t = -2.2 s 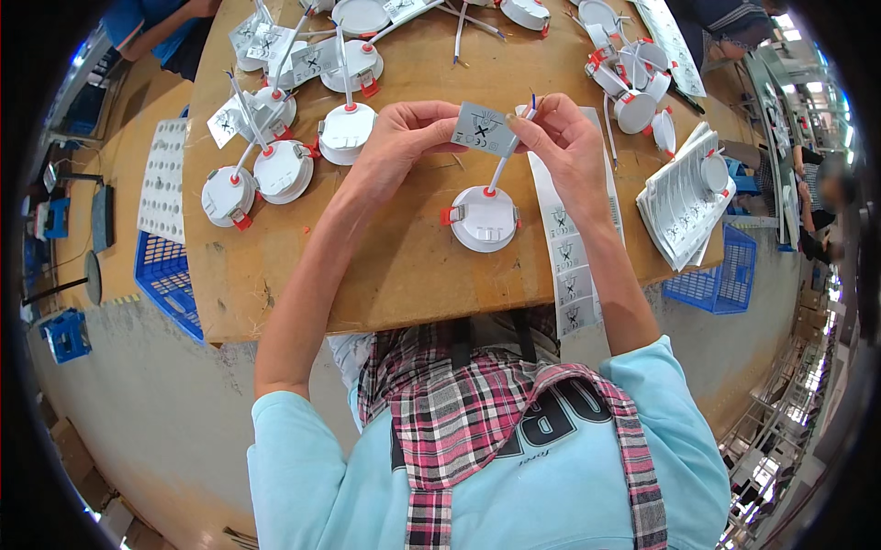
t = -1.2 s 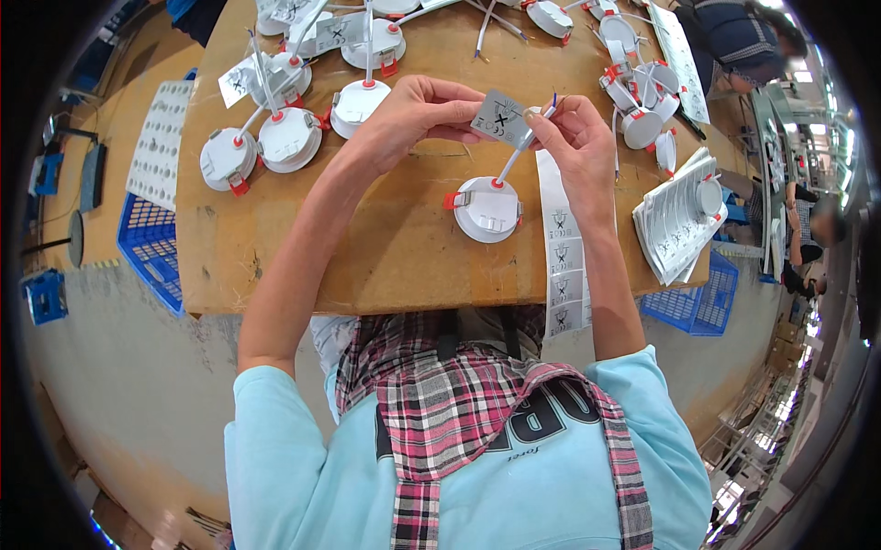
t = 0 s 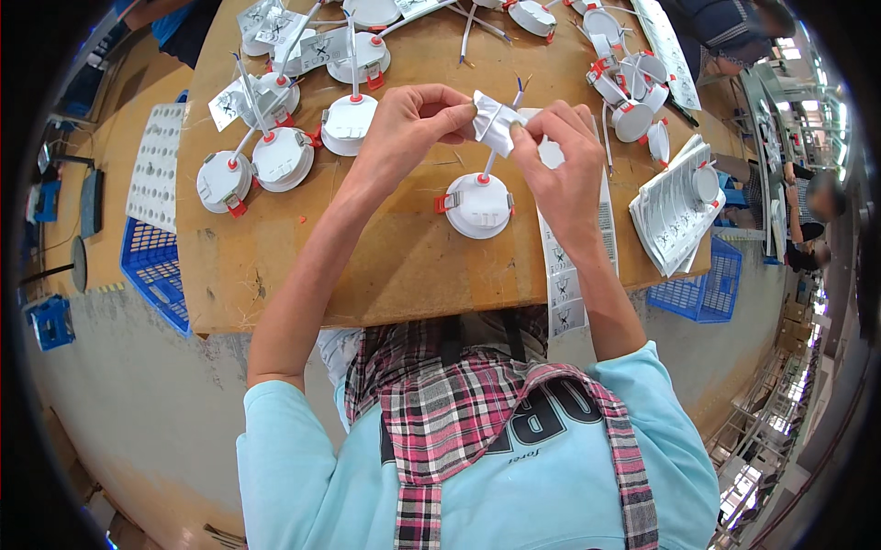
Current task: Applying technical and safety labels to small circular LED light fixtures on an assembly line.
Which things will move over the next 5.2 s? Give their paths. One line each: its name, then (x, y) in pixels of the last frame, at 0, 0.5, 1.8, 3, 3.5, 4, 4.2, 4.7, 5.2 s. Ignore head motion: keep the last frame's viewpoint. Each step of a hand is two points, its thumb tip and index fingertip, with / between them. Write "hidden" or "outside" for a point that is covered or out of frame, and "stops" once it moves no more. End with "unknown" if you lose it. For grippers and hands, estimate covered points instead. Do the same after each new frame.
round white LED fixture with red clips and cable: (478, 205) (495, 196) (498, 191) (500, 188) (498, 189) (493, 188) (493, 187) (506, 191) (499, 190)
silver safety label: (496, 124) (470, 114) (482, 110) (475, 107) (471, 105) (470, 104) (471, 104) (480, 108) (480, 110)
left hand: (472, 109)/(475, 114) (462, 102)/(466, 109) (458, 101)/(467, 103) (449, 95)/(462, 99) (456, 106)/(455, 108) (461, 89)/(459, 94) (456, 89)/(457, 97) (456, 89)/(464, 100) (432, 69)/(459, 85)
right hand: (519, 134)/(530, 143) (583, 153)/(565, 158) (510, 91)/(505, 94) (504, 89)/(502, 93) (501, 89)/(500, 92) (509, 88)/(502, 90) (509, 90)/(504, 91) (518, 87)/(509, 93) (522, 89)/(512, 95)

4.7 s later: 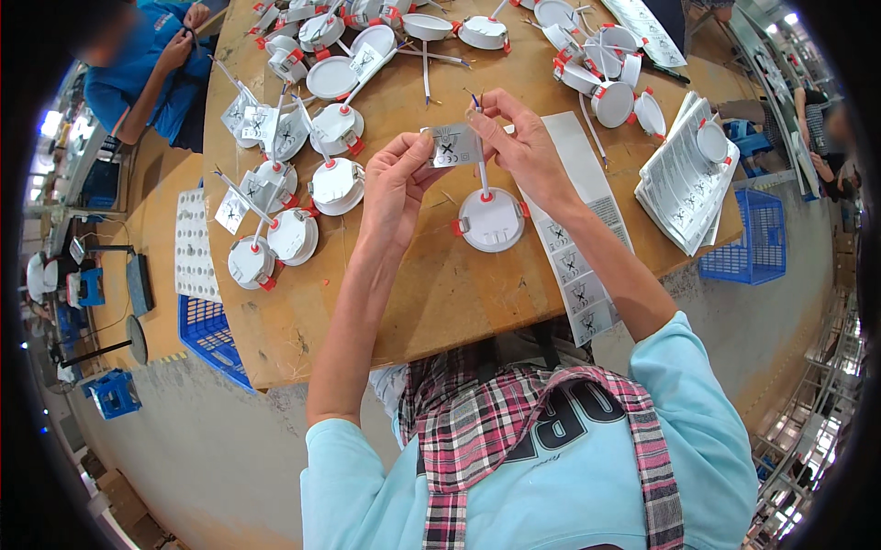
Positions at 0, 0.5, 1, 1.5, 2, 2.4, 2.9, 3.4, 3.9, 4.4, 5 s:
round white LED fixture with red clips and cable: (490, 220) (483, 220) (479, 231) (469, 231) (450, 233) (457, 265) (458, 270) (462, 242) (377, 210) (286, 166) (286, 166)
silver safety label: (453, 144) (455, 145) (450, 150) (446, 147) (453, 126) (485, 166) (485, 157) (453, 136) (368, 116) (287, 89) (287, 89)
round white LED fixture with red clips and cable: (613, 103) (613, 103) (613, 103) (613, 103) (613, 103) (613, 103) (613, 103) (613, 103) (613, 103) (620, 103) (623, 128)
left hand: (422, 135)/(433, 143) (394, 125)/(428, 128) (437, 138)/(440, 142) (436, 136)/(440, 134) (455, 169)/(469, 177) (472, 189)/(483, 205) (473, 196)/(486, 208) (464, 183)/(467, 183) (367, 164)/(373, 155) (269, 156)/(251, 138) (523, 181)/(519, 147)
right hand: (474, 117)/(473, 122) (480, 116)/(477, 123) (464, 139)/(463, 142) (469, 131)/(461, 142) (491, 119)/(479, 107) (495, 151)/(485, 132) (513, 126)/(495, 114) (474, 156)/(471, 159) (512, 137)/(494, 132) (609, 111)/(630, 83) (633, 163)/(640, 102)

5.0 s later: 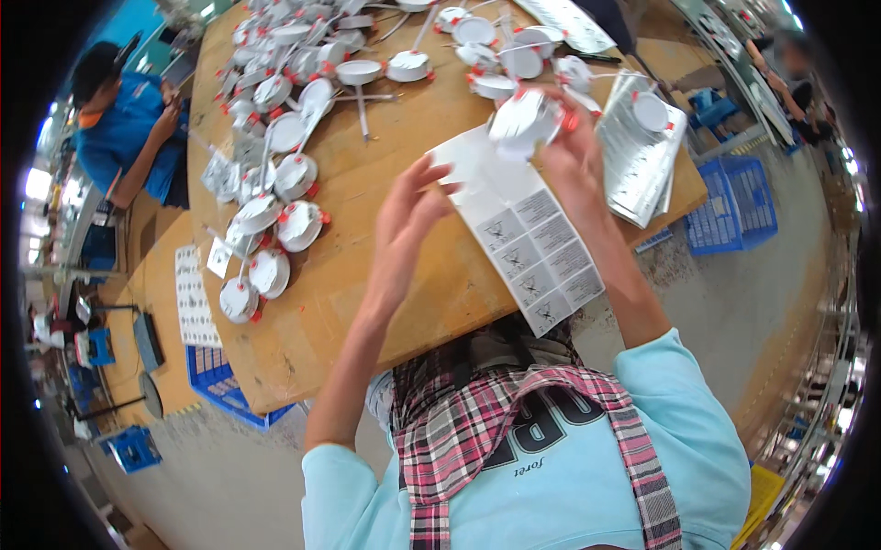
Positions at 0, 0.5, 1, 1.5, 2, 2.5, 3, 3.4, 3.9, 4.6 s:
round white LED fixture with red clips and cable: (526, 121) (381, 213) (372, 216) stops
silver safety label: (519, 220) (519, 220) (519, 220) (519, 220) (463, 233) (481, 232) (472, 228) (491, 228) (582, 168) (490, 188)
white backing sheet of labels: (516, 224) (516, 225) (492, 233) (480, 244) (474, 241) (483, 237) (482, 232) (483, 237) (517, 232) (517, 232)
left hand: (433, 191)/(435, 163) (377, 209)/(345, 192) (462, 251)/(431, 219) (442, 216)/(451, 225) (435, 210)/(451, 223) (455, 208)/(460, 237) (444, 204)/(462, 219) (446, 206)/(445, 233) (492, 209)/(458, 203) (443, 202)/(411, 178)
right hand: (536, 150)/(537, 92) (496, 217)/(487, 182) (485, 200)/(482, 174) (474, 225)/(472, 207) (462, 228)/(465, 215) (481, 226)/(485, 216) (472, 224)/(473, 209) (496, 219)/(499, 211) (601, 131)/(594, 126) (518, 190)/(520, 188)

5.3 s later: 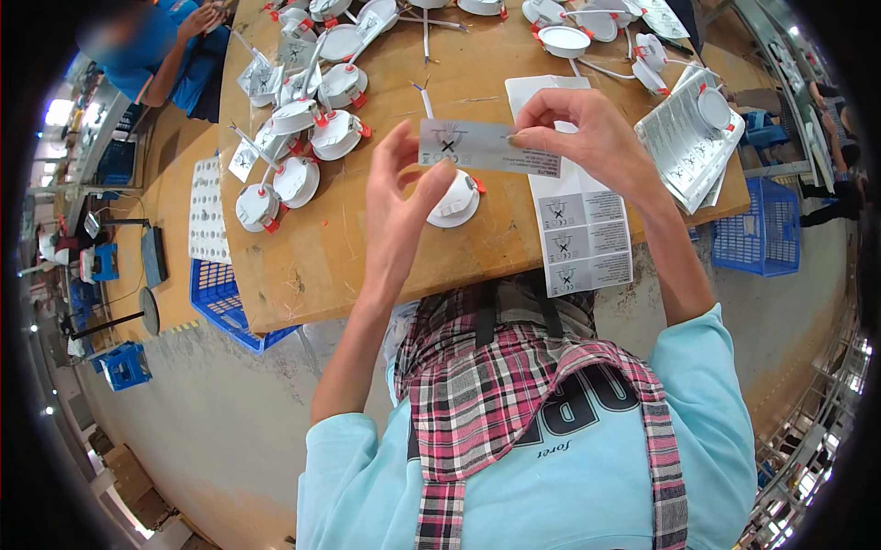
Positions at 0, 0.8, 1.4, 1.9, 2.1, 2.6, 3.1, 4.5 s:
round white LED fixture with red clips and cable: (452, 198) (452, 198) (450, 198) (451, 198) (451, 200) (457, 202) (457, 204) (473, 209)
silver safety label: (489, 147) (437, 134) (434, 125) (436, 122) (435, 123) (437, 124) (446, 125) (462, 132)
left hand: (457, 169)/(417, 131) (422, 134)/(422, 133) (418, 125)/(422, 125) (419, 124)/(422, 122) (419, 126)/(422, 124) (422, 127)/(428, 125) (428, 127)/(437, 127) (412, 162)/(414, 146)
right hand: (522, 138)/(527, 134) (473, 126)/(473, 121) (466, 111)/(465, 104) (467, 108)/(465, 101) (468, 109)/(466, 103) (468, 102)/(472, 97) (441, 113)/(455, 118) (469, 128)/(480, 121)

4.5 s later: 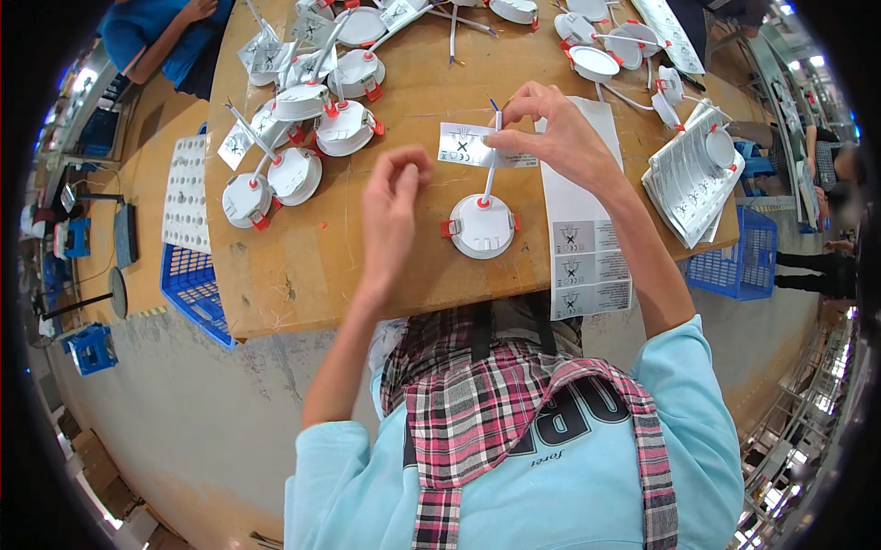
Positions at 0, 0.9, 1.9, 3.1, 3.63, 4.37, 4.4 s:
left hand: (423, 170)/(426, 152) (481, 144)/(492, 142) (463, 129)/(479, 128) (450, 125)/(469, 130) (455, 129)/(461, 134) (466, 131)/(462, 129) (466, 132)/(462, 131)
right hand: (493, 143)/(502, 135) (510, 157)/(511, 141) (516, 132)/(508, 124) (517, 128)/(507, 124) (505, 136)/(496, 126) (506, 125)/(496, 130) (505, 125)/(496, 130)

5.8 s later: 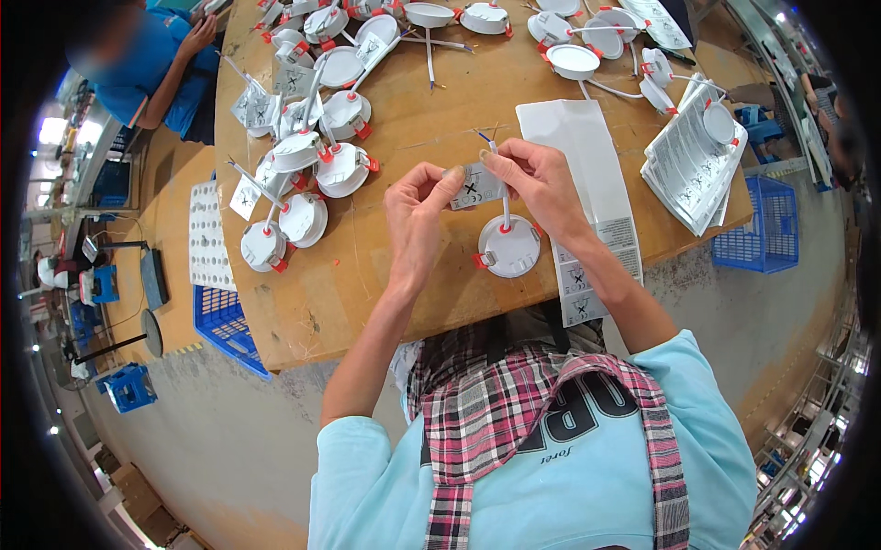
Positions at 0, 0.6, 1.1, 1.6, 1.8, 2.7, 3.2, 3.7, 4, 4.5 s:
round white LED fixture with red clips and cable: (508, 245) (501, 244) (501, 247) (465, 247) (468, 257) (473, 252) (479, 244) (460, 239) (468, 267) (470, 244)
silver safety label: (475, 186) (472, 181) (487, 171) (482, 178) (483, 170) (506, 180) (521, 182) (499, 185) (472, 173) (465, 171)
left hand: (453, 168)/(459, 185) (458, 172)/(468, 180) (464, 191)/(476, 172) (483, 174)/(477, 162) (487, 169)/(478, 157) (489, 190)/(500, 179) (494, 204)/(494, 190) (471, 188)/(470, 182) (485, 212)/(495, 209) (451, 162)/(466, 161)
right hand: (489, 161)/(493, 175) (484, 154)/(490, 175) (499, 145)/(485, 156) (482, 142)/(453, 149) (517, 139)/(494, 150) (529, 181)/(522, 181) (510, 169)/(518, 171) (515, 177)/(513, 184) (509, 169)/(500, 168) (490, 159)/(492, 166)

